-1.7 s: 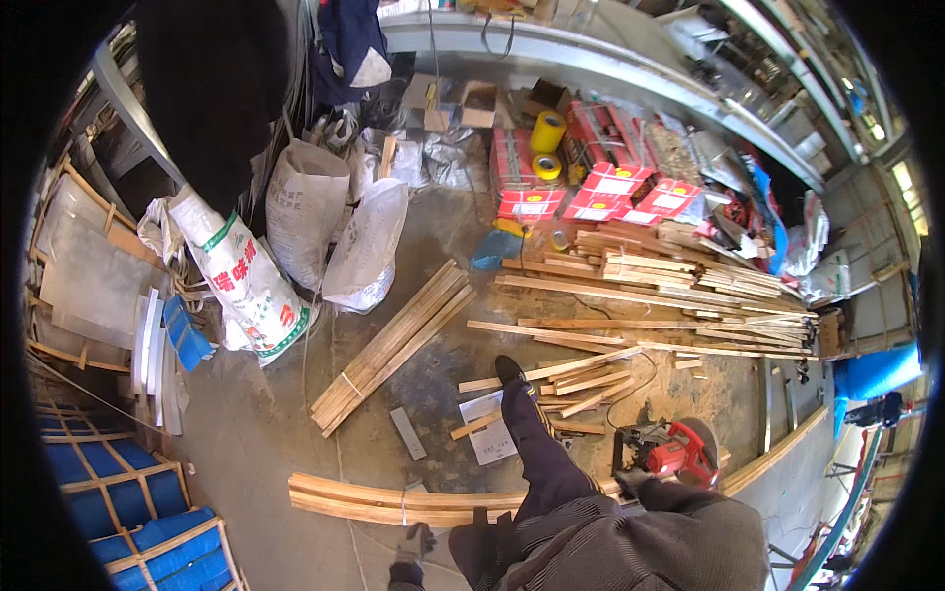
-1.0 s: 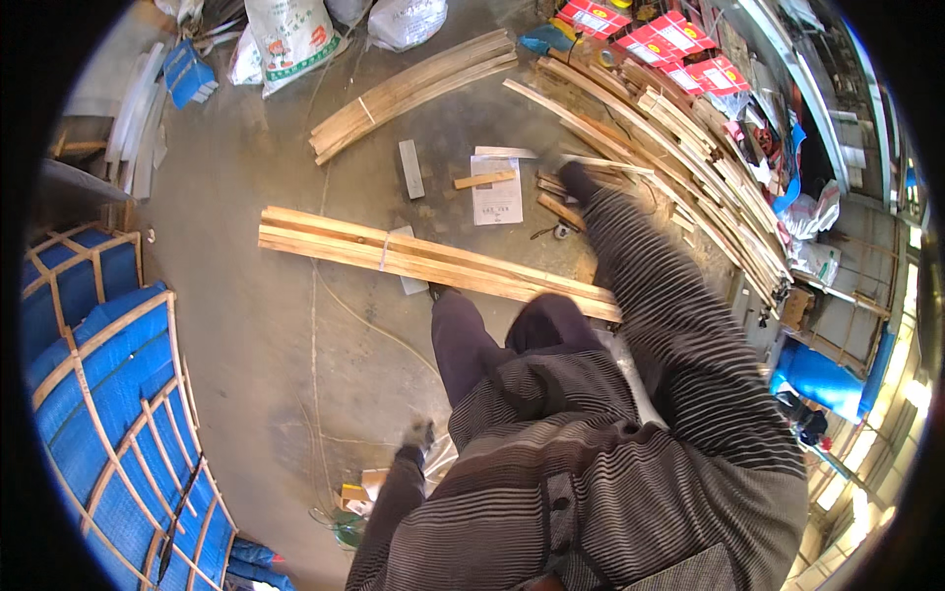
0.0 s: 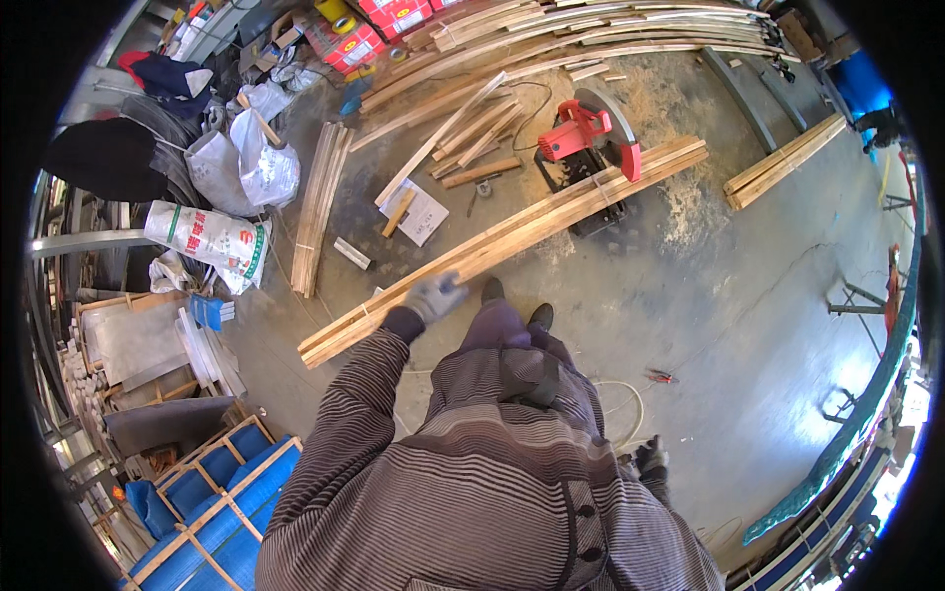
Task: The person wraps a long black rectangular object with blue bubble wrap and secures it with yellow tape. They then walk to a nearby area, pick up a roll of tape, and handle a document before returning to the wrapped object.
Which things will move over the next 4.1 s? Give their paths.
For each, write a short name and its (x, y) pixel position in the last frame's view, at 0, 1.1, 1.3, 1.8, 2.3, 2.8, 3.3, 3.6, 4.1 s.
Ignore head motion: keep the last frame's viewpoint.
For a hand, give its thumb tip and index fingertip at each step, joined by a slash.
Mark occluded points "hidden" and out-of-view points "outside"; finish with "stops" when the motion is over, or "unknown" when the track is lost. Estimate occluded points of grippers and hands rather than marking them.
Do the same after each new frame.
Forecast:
left hand: (460, 291)/(451, 280) (413, 276)/(404, 277) (413, 282)/(407, 283) (382, 262)/(380, 263) (469, 216)/(464, 214) (609, 292)/(604, 284) (709, 388)/(711, 381) (620, 369)/(625, 359) (538, 454)/(537, 443)
right hand: (659, 430)/(648, 437) (502, 307)/(506, 302) (513, 297)/(519, 296) (472, 459)/(460, 467) (455, 445)/(441, 441) (504, 459)/(493, 449) (493, 479)/(486, 473) (511, 521)/(504, 515) (555, 528)/(555, 531)

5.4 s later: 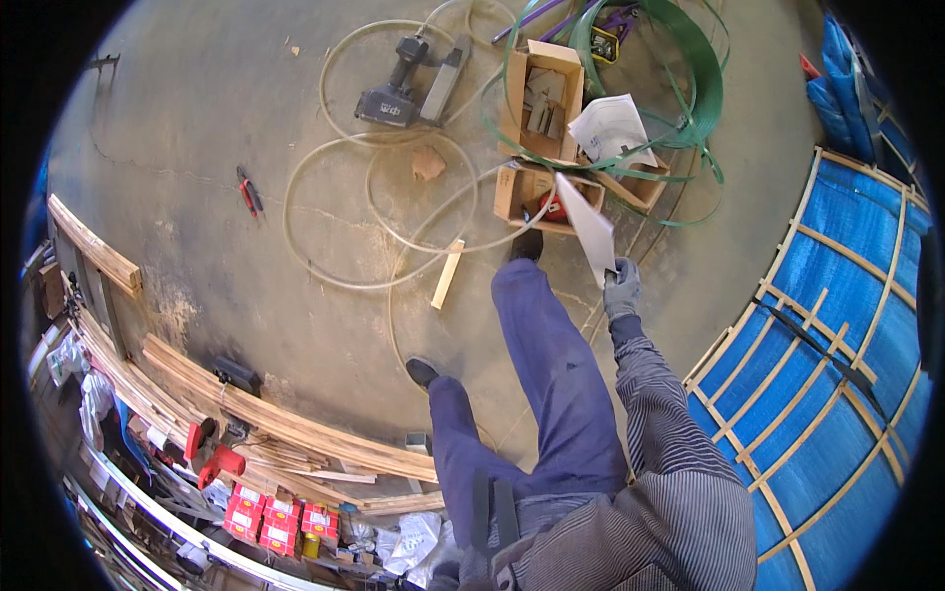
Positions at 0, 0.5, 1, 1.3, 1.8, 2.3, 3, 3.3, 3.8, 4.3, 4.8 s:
white order sheets with blue handwriting and yellow highlight: (586, 228) (604, 268) (568, 307) (558, 316) (589, 284) (562, 220) (567, 236) hidden hidden hidden hidden
left hand: (457, 523)/(453, 522) (416, 437)/(411, 421) (440, 366)/(456, 363) (516, 336)/(507, 320) (476, 339)/(456, 321) (425, 415)/(418, 409) (405, 446)/(402, 437) (411, 474)/(414, 467) (478, 479)/(493, 474) (407, 500)/(414, 492) (349, 470)/(351, 460)
right hand: (609, 270)/(613, 262) (638, 284)/(638, 282) (612, 308)/(617, 301) (624, 309)/(633, 294) (605, 312)/(604, 306) (559, 248)/(553, 250) (609, 287)/(606, 292) (526, 350)/(526, 344) (342, 394)/(352, 388) (272, 403)/(273, 390) (297, 433)/(292, 418)

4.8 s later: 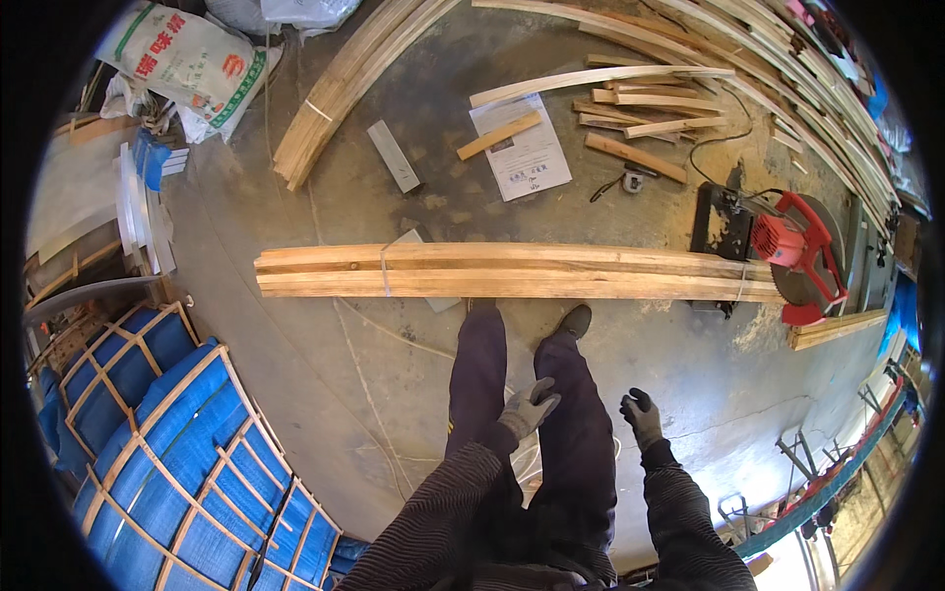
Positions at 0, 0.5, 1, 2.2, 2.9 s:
white printed sheet with dark photo: (521, 148) (521, 148) (521, 148) (527, 165) (659, 294)
left hand: (554, 397)/(551, 380) (554, 373)/(554, 361) (556, 367)/(556, 354) (570, 348)/(563, 323) (594, 313)/(588, 289)
right hand: (625, 400)/(630, 391) (604, 351)/(611, 342) (589, 331)/(594, 322) (545, 190)/(551, 182) (690, 398)/(685, 370)

